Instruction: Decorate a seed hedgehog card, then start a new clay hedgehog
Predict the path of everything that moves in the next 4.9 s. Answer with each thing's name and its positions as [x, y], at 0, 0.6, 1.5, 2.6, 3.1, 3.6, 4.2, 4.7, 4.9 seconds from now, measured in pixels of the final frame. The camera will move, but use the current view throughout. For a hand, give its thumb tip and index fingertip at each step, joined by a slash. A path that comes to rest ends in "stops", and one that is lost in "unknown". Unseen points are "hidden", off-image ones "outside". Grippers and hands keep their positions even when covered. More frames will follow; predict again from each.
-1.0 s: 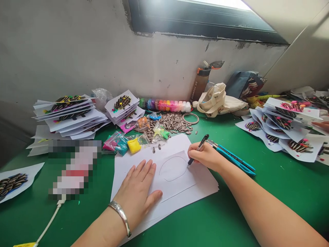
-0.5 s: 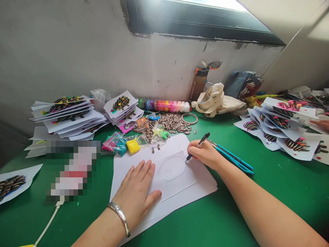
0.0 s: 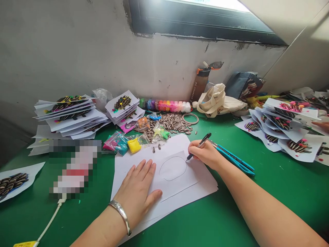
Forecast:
black pen: [198, 148] [182, 175] [181, 177] [184, 175] [185, 172] [193, 160] [195, 173] stops
right hand: [191, 150]/[193, 155] [166, 177]/[165, 179] [166, 178]/[164, 181] [172, 175]/[172, 183] [173, 171]/[174, 180] [179, 164]/[176, 169] [181, 176]/[179, 177] stops

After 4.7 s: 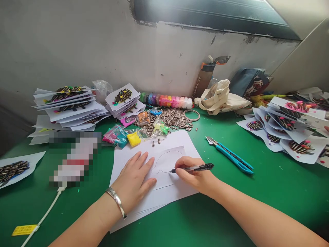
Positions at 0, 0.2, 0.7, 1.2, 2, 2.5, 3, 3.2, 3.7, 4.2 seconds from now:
black pen: [192, 169] [191, 170] [197, 162] [197, 162] [197, 161] [197, 163] [194, 171] stops
right hand: [179, 171]/[176, 173] [178, 172]/[176, 174] [185, 166]/[184, 170] [186, 166]/[186, 170] [186, 164]/[186, 168] [188, 168]/[189, 172] [180, 171]/[178, 174] [178, 172]/[176, 174] [179, 171]/[177, 175] [180, 174]/[179, 178]

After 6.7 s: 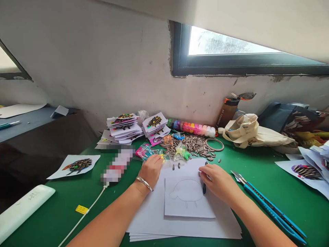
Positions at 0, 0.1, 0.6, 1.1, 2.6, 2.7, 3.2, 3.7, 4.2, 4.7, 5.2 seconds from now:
black pen: [205, 178] [204, 178] [203, 178] [204, 178] [207, 167] [207, 166] [208, 164] [207, 164] [212, 171] stops
small white card with hedgehog outline: [188, 197] [188, 197] [188, 197] [188, 197] [188, 197] [188, 197] [188, 197] [187, 197] [182, 197] [180, 202] [180, 202]
bag of yellow clay: [162, 158] [164, 160] [169, 167] stops
bag of teal-blue clay: [149, 154] [149, 154] [154, 158] [158, 156] [162, 156] stops
bag of green clay: hidden hidden hidden hidden [147, 147] [147, 147] [146, 143] [159, 157] [165, 161] [174, 170] [179, 169]
left hand: [161, 162]/[164, 160] [162, 163]/[166, 163] [154, 162]/[156, 155] [156, 160]/[159, 161] [149, 148]/[148, 144] [149, 147]/[148, 143] [146, 145]/[143, 141] [159, 161]/[156, 156] [165, 164]/[161, 159] [170, 163]/[172, 167] [175, 170]/[175, 172]
right hand: [202, 173]/[200, 176] [202, 173]/[199, 176] [202, 172]/[199, 176] [203, 173]/[200, 176] [213, 174]/[200, 166] [214, 174]/[200, 166] [216, 171]/[203, 164] [204, 176]/[199, 177] [198, 176]/[196, 176] [181, 167]/[185, 176] [177, 176]/[175, 172]

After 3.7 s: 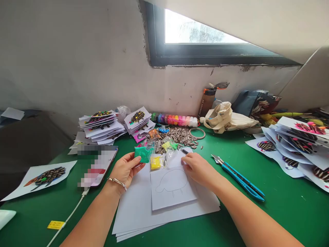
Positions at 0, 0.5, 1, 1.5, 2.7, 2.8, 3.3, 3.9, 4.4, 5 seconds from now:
black pen: [187, 154] [190, 159] stops
small white card with hedgehog outline: [173, 187] [167, 188] [159, 196] stops
bag of green clay: [143, 154] [149, 157] [156, 165] [161, 163] [160, 166] [160, 164] [161, 169] [162, 169] [162, 173] [159, 171]
left hand: [143, 158]/[139, 154] [149, 160]/[145, 155] [152, 158]/[155, 162] [157, 164]/[158, 166] [158, 172]/[158, 180] [157, 171]/[159, 178] [160, 176]/[162, 187] [158, 175]/[158, 186] [162, 177]/[164, 185] [159, 177]/[156, 189]
right hand: [188, 165]/[183, 167] [182, 166]/[180, 167] [164, 160]/[168, 169] [160, 170]/[158, 166] [157, 174]/[154, 181] [159, 174]/[155, 176] [159, 174]/[157, 183] [161, 173]/[160, 180] [162, 172]/[160, 179] [159, 174]/[160, 181]

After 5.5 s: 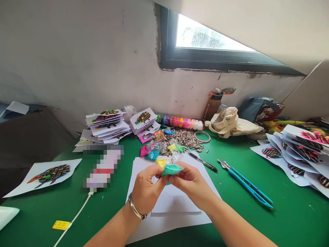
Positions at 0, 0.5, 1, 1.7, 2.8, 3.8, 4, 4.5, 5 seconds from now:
bag of green clay: [172, 170] [172, 170] [173, 174] [173, 175] [172, 177] [168, 177] [168, 176] stops
left hand: [169, 173]/[166, 180] [171, 176]/[170, 179] [171, 179]/[168, 183] [171, 177]/[171, 179] [169, 184]/[173, 173] [172, 179]/[170, 179] [171, 176]/[168, 177] [168, 176]/[168, 178] [169, 174]/[170, 175]
right hand: [170, 177]/[168, 173] [172, 175]/[169, 176] [173, 177]/[175, 184] [173, 176]/[173, 181] [175, 185]/[170, 169] [175, 187]/[168, 169] [174, 185]/[169, 165] [173, 185]/[169, 166] [174, 186]/[170, 169]

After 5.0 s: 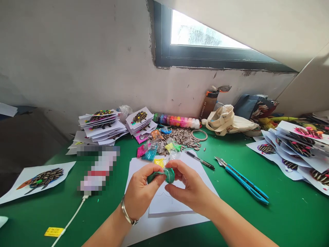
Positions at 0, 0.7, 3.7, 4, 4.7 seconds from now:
bag of green clay: [161, 176] [157, 173] [141, 149] stops
small lump of green clay: [170, 176] [173, 176] [182, 177] [181, 177] [179, 177]
left hand: [165, 175]/[166, 175] [165, 171]/[163, 169] [167, 154]/[193, 152] [169, 154]/[188, 149] [176, 156]/[190, 158]
right hand: [170, 186]/[166, 170] [168, 183]/[175, 174] [179, 169]/[181, 146] [179, 176]/[178, 148] [179, 162]/[176, 146]

